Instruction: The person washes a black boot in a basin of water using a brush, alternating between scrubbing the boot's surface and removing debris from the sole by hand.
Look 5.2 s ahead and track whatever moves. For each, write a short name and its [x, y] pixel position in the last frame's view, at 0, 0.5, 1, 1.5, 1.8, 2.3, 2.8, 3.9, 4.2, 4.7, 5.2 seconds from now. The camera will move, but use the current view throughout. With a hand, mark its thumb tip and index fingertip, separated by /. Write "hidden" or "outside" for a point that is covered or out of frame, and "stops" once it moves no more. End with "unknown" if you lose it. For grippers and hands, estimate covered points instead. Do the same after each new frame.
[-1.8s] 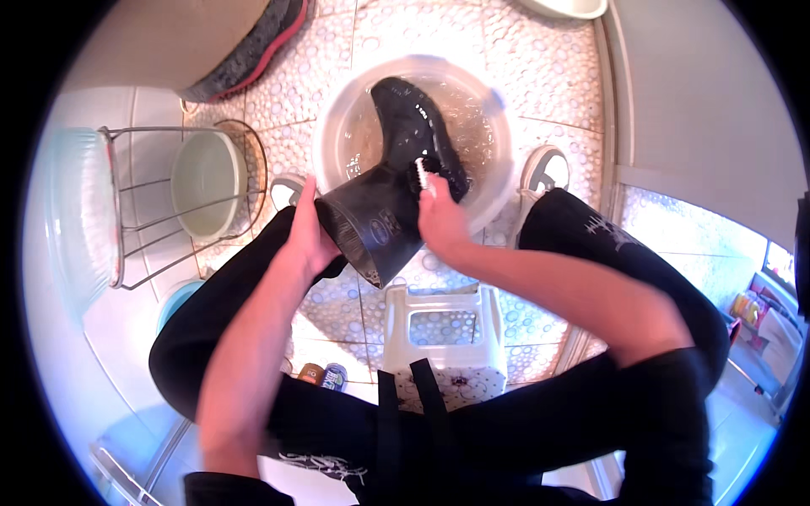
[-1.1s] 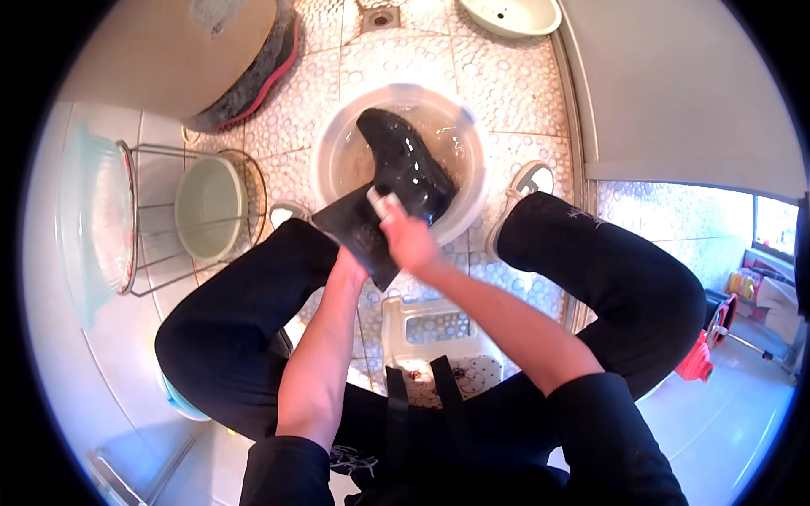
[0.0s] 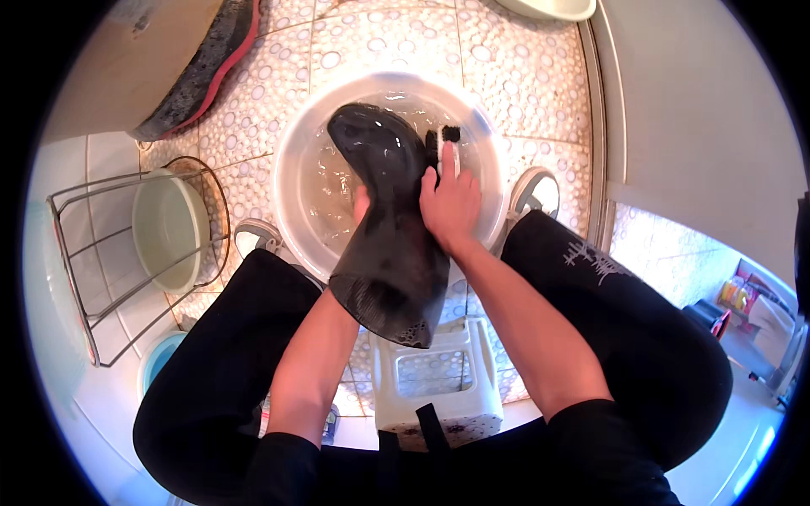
black rubber boot: [392, 221] [386, 213] [362, 225] [383, 230] [379, 241] [415, 246] [415, 227] [422, 252] [420, 248] [412, 241] [406, 252]
white scrub brush with black bristles: [443, 154] [440, 170] [434, 148] [453, 167] [436, 164] [462, 162] [421, 154] [421, 167] [418, 160] [465, 178] [414, 181]
left hand: [370, 173]/[380, 172] [381, 146]/[378, 155] [379, 167]/[367, 162] [407, 195]/[372, 166] [391, 215]/[376, 194] [387, 227]/[397, 227] [402, 169]/[389, 163] [385, 160]/[367, 177] [382, 159]/[365, 175] [385, 167]/[364, 181] [385, 170]/[363, 181]
right hand: [428, 167]/[451, 142] [423, 182]/[437, 168] [434, 157]/[440, 142] [447, 144]/[445, 152] [432, 141]/[425, 152] [456, 147]/[449, 154] [420, 154]/[416, 147] [431, 188]/[431, 154] [432, 179]/[432, 146] [461, 193]/[462, 165] [426, 210]/[424, 176]

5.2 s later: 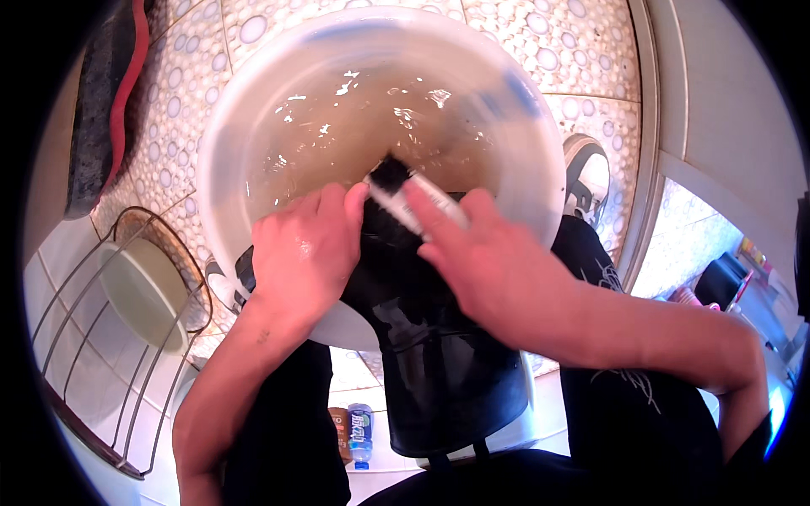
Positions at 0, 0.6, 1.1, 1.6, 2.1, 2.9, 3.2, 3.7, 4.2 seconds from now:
black rubber boot: [424, 316] [423, 312] [416, 312] [422, 314] [461, 256] [399, 279] [415, 293] [416, 286] [406, 286]
white scrub brush with black bristles: [418, 202] [427, 205] [445, 211] [448, 183] [444, 132] [412, 141] [432, 145] [436, 210] [342, 181]
left hand: [368, 191]/[339, 214] [379, 186]/[348, 213] [376, 174]/[348, 202] [373, 166]/[347, 192] [342, 144]/[308, 183] [241, 193]/[236, 169] [261, 205]/[267, 194] [300, 155]/[324, 158] [275, 146]/[315, 147]
right hand: [445, 250]/[432, 188] [454, 253]/[443, 196] [454, 256]/[448, 199] [449, 208]/[449, 167] [436, 149]/[440, 104] [403, 143]/[419, 133] [425, 150]/[427, 129] [463, 246]/[414, 188] [392, 223]/[338, 169]

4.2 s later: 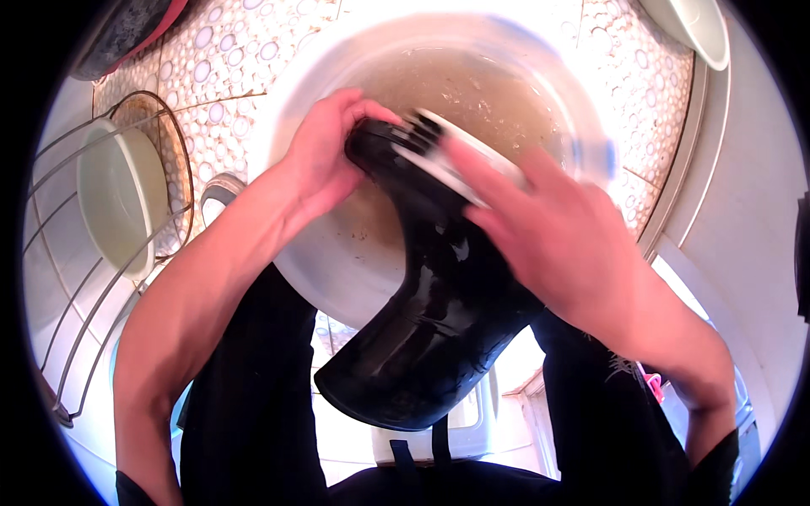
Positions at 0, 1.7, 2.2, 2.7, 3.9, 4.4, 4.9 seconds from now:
black rubber boot: [437, 278] [440, 278] [451, 275] [432, 273] [395, 287] [331, 266] [335, 274]
white scrub brush with black bristles: [456, 158] [534, 171] [508, 156] [518, 166] [438, 112] [462, 126] [475, 118]
left hand: [354, 88]/[396, 108] [315, 85]/[349, 115] [372, 94]/[396, 138] [339, 104]/[384, 127] [382, 234]/[316, 71] [190, 162]/[214, 108] [214, 170]/[225, 110]
right hand: [486, 217]/[459, 145] [544, 179]/[532, 148] [530, 171]/[503, 151] [531, 179]/[511, 169] [439, 137]/[463, 107] [465, 140]/[465, 119] [459, 144]/[467, 105]

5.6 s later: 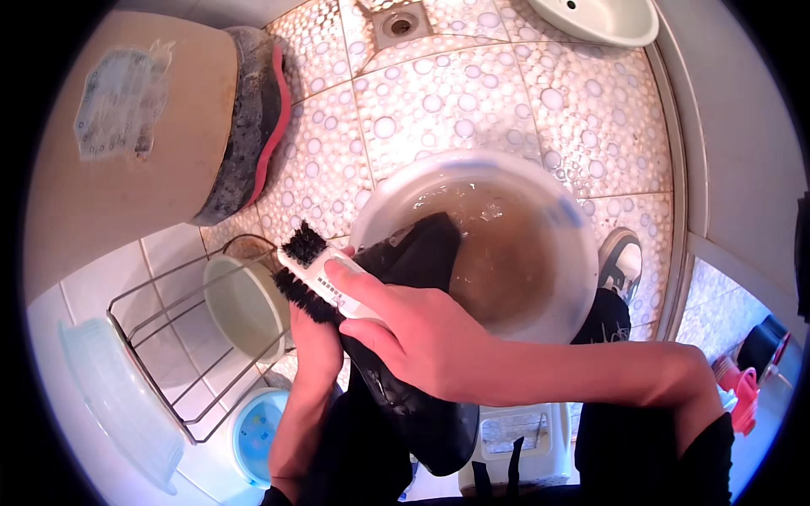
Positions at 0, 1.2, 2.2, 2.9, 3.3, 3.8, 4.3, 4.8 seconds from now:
black rubber boot: [405, 348] [427, 323] [442, 345] [449, 345] [476, 343] [483, 338] [473, 334] [476, 336]
white scrub brush with black bristles: [339, 285] [508, 229] [500, 288] [549, 339] [563, 334] [521, 299] [551, 316] [473, 283]
left hand: [304, 275]/[318, 264] [425, 245]/[457, 241] [457, 192]/[515, 201] [500, 234]/[518, 268] [540, 246]/[538, 270] [512, 251]/[524, 252] [498, 231]/[509, 250] [490, 224]/[501, 239]
right hand: [360, 325]/[347, 258] [512, 243]/[516, 213] [545, 338]/[496, 297] [574, 372]/[536, 338] [594, 369]/[559, 323] [563, 348]/[532, 295] [591, 349]/[540, 309] [548, 330]/[482, 299]

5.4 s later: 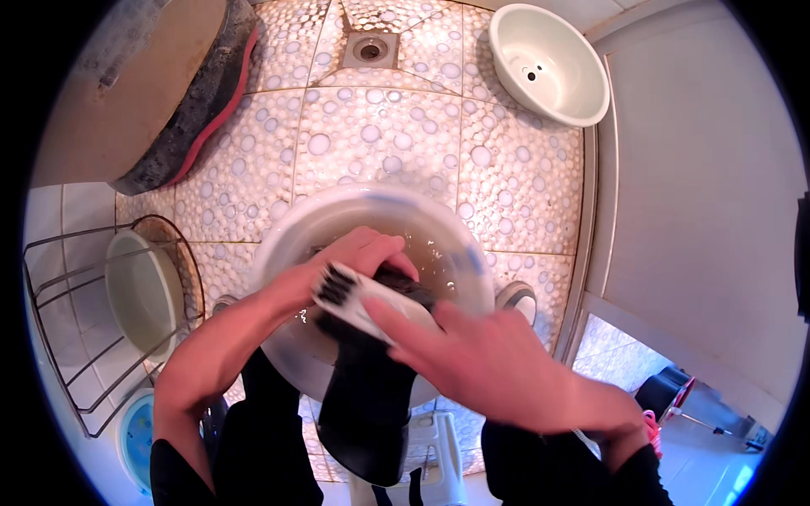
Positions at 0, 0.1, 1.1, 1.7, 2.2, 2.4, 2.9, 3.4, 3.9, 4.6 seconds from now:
black rubber boot: [370, 367] [364, 368] [361, 354] [394, 350] [393, 349] [403, 344] [397, 364] [407, 357] [406, 370] [374, 355]
white scrub brush with black bristles: [373, 307] [352, 304] [417, 269] [402, 261] [392, 281] [392, 273] [394, 279] [396, 279] [403, 288] [399, 281]
left hand: [387, 233]/[400, 272] [380, 234]/[394, 273] [355, 223]/[387, 270] [392, 313]/[414, 301] [350, 263]/[354, 273] [353, 259]/[357, 269] [371, 255]/[365, 256] [314, 272]/[313, 269] [292, 313]/[304, 342] [298, 253]/[331, 275]
right hand: [416, 365]/[372, 316] [402, 360]/[365, 305] [423, 273]/[415, 251] [395, 264]/[400, 250] [413, 265]/[394, 273] [428, 262]/[412, 275] [389, 273]/[397, 280] [393, 284]/[412, 291] [392, 300]/[411, 304] [401, 310]/[401, 305]

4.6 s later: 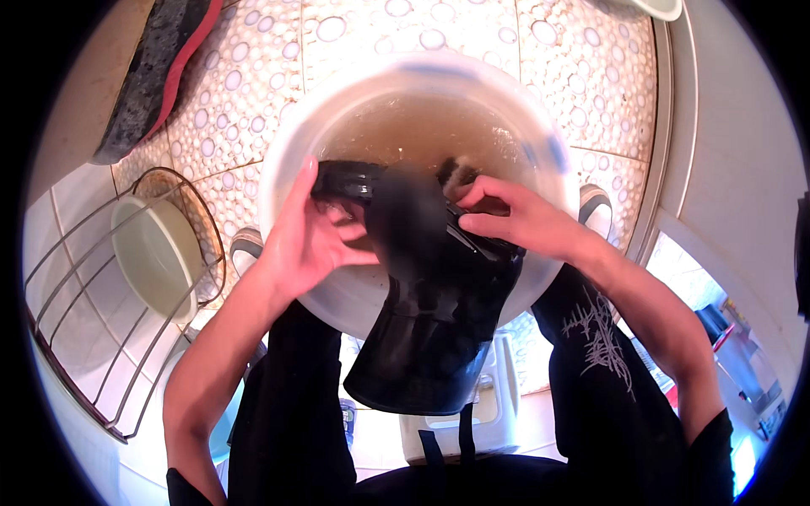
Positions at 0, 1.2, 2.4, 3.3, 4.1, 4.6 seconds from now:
black rubber boot: [430, 278] [420, 324] stops
white scrub brush with black bristles: [461, 180] [425, 207] stops
left hand: [320, 155]/[368, 178] [416, 274]/[401, 277] [420, 262]/[396, 266] [423, 262]/[404, 271] [424, 269]/[403, 274] [420, 268]/[399, 272]
right hand: [463, 218]/[462, 211] [475, 384]/[458, 314] [500, 334]/[470, 330] [507, 332]/[485, 325] [508, 335]/[491, 329] [500, 330]/[492, 319]

